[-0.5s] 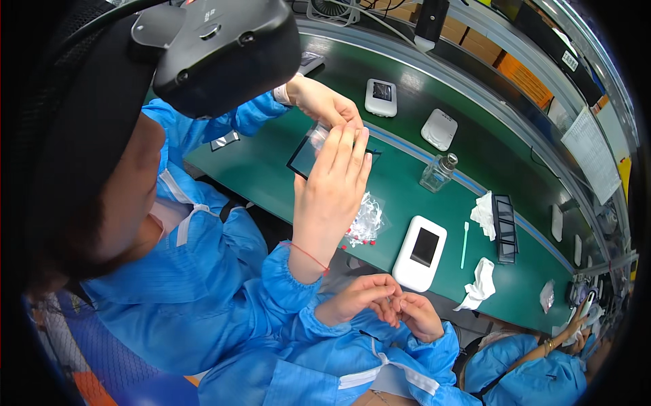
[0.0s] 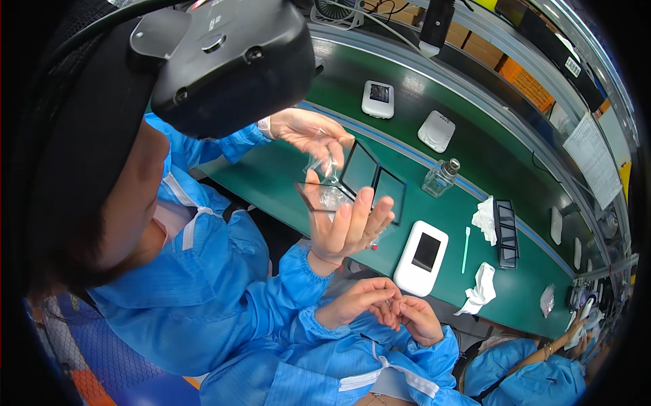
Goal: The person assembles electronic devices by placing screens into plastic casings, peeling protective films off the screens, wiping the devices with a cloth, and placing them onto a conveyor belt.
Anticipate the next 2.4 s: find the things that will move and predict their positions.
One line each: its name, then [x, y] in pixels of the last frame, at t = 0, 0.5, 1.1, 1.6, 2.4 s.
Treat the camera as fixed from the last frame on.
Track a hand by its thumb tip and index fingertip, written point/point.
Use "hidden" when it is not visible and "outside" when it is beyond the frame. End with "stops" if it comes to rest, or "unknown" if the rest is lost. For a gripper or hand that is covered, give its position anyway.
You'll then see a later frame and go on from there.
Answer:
black-bordered glass screen: [325, 198] [325, 198] [386, 247] [384, 239] [461, 247]
left hand: [391, 290]/[397, 299] [387, 292]/[393, 299] [378, 312]/[388, 314] [381, 316]/[388, 315] [387, 257]/[383, 257]
right hand: [403, 305]/[391, 310] [426, 296]/[428, 287] [424, 265]/[437, 257] [423, 259]/[434, 251] [502, 250]/[501, 252]

